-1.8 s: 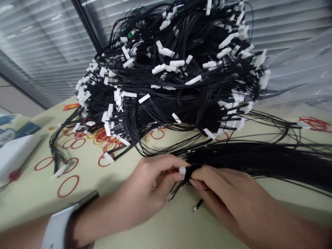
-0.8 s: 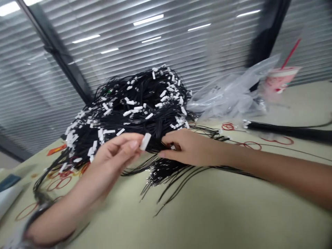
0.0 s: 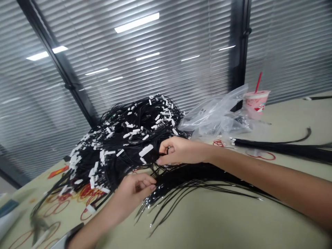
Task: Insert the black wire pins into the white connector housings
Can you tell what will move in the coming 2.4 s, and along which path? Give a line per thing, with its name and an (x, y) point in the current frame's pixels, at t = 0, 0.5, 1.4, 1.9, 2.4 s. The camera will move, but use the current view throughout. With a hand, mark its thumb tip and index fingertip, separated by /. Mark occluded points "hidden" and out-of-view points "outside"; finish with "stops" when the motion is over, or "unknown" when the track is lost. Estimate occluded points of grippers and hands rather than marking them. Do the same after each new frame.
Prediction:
left hand: (157, 185)/(155, 188) (171, 164)/(167, 157) (157, 146)/(159, 146) (148, 141)/(156, 144) (157, 145)/(162, 145)
right hand: (160, 166)/(164, 160) (158, 155)/(166, 155) (169, 159)/(170, 158) (174, 159)/(175, 163) (172, 161)/(174, 161)

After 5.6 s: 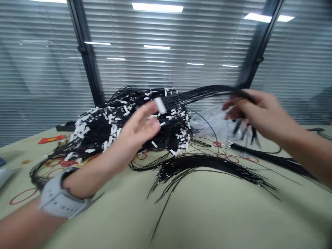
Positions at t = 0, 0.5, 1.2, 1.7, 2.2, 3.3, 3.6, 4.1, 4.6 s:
black wire harness with white connector: (213, 90) (227, 123) (239, 151) stops
thin black wire harness with white connectors: (148, 166) (148, 166) (154, 160) (158, 156) (162, 145) (175, 147) (181, 152) (176, 161) (170, 162)
bundle of loose black wires with metal pins: (207, 162) (207, 162) (207, 162) (213, 168) (209, 169) stops
left hand: (160, 123)/(160, 108) (175, 179)/(177, 165) (159, 168)/(168, 165) (144, 161)/(153, 157) (145, 148)/(152, 146) (141, 150)/(146, 149) (153, 165)/(148, 171) (156, 166)/(155, 171) (157, 165)/(155, 172)

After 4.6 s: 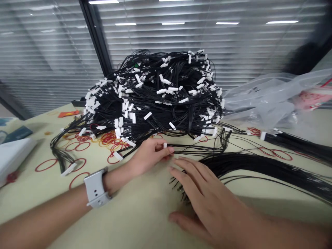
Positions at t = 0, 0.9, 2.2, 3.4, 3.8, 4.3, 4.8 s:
thin black wire harness with white connectors: (202, 150) (202, 151) (202, 143) (205, 145) (209, 143) (213, 146) (203, 149)
left hand: (176, 149)/(173, 156) (177, 151)/(175, 155) (178, 154)/(177, 155) (179, 157)/(179, 157) (185, 168)/(185, 171) (187, 163)/(185, 168) (184, 160)/(183, 164)
right hand: (172, 210)/(171, 171) (200, 175)/(204, 187) (197, 155)/(194, 160) (200, 160)/(199, 163) (200, 163)/(195, 166) (199, 164)/(193, 171) (202, 159)/(196, 163)

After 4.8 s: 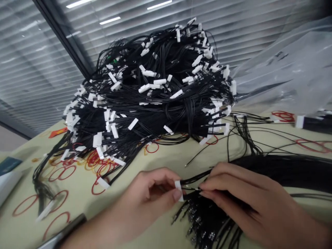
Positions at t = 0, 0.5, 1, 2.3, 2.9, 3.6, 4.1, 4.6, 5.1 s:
thin black wire harness with white connectors: (213, 168) (220, 164) (225, 159) (231, 169) (228, 169) (227, 170) (222, 166) (221, 167) (218, 160)
left hand: (186, 190)/(185, 193) (187, 196)/(185, 197) (193, 206)/(191, 211) (192, 206)/(191, 207) (193, 208)/(191, 207) (194, 220)/(199, 224) (182, 186)/(183, 184) (184, 192)/(188, 184) (180, 185)/(182, 186)
right hand: (212, 189)/(204, 196) (216, 185)/(201, 198) (206, 190)/(199, 201) (206, 198)/(208, 213) (207, 201)/(204, 212) (213, 208)/(202, 224) (224, 215)/(228, 238) (238, 206)/(222, 214) (210, 184)/(209, 193)

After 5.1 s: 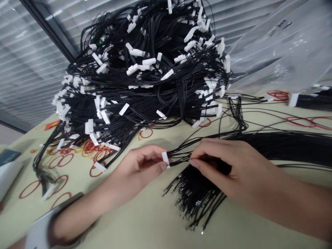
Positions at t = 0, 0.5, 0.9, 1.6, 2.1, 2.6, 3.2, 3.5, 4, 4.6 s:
thin black wire harness with white connectors: (205, 138) (203, 141) (204, 142) (207, 145) (209, 147) (211, 147) (211, 143) (210, 141) (210, 141) (211, 138)
left hand: (169, 163)/(171, 163) (168, 162)/(169, 161) (169, 167)/(173, 164) (175, 172)/(180, 167) (176, 173)/(183, 170) (178, 178)/(188, 173) (171, 169)/(174, 169) (171, 170)/(172, 168) (170, 169)/(173, 167) (172, 169)/(175, 171)
right hand: (197, 160)/(196, 168) (202, 162)/(204, 173) (201, 163)/(199, 172) (200, 171)/(191, 172) (201, 177)/(189, 179) (200, 180)/(187, 178) (206, 179)/(207, 190) (198, 169)/(201, 179) (193, 166)/(194, 176) (192, 165)/(192, 175)

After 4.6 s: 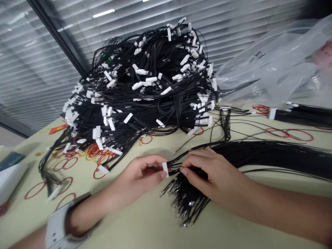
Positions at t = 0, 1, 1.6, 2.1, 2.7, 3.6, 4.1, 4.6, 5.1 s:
left hand: (169, 172)/(171, 174) (169, 173)/(172, 173) (171, 175)/(173, 176) (173, 178)/(178, 176) (172, 182)/(179, 186) (167, 172)/(167, 172) (171, 175)/(173, 177) (172, 179)/(174, 180) (172, 179)/(174, 181)
right hand: (186, 169)/(186, 178) (187, 170)/(190, 180) (185, 170)/(186, 178) (184, 173)/(183, 178) (181, 175)/(179, 182) (193, 175)/(194, 185) (182, 174)/(182, 178) (183, 173)/(185, 180) (191, 175)/(188, 182)

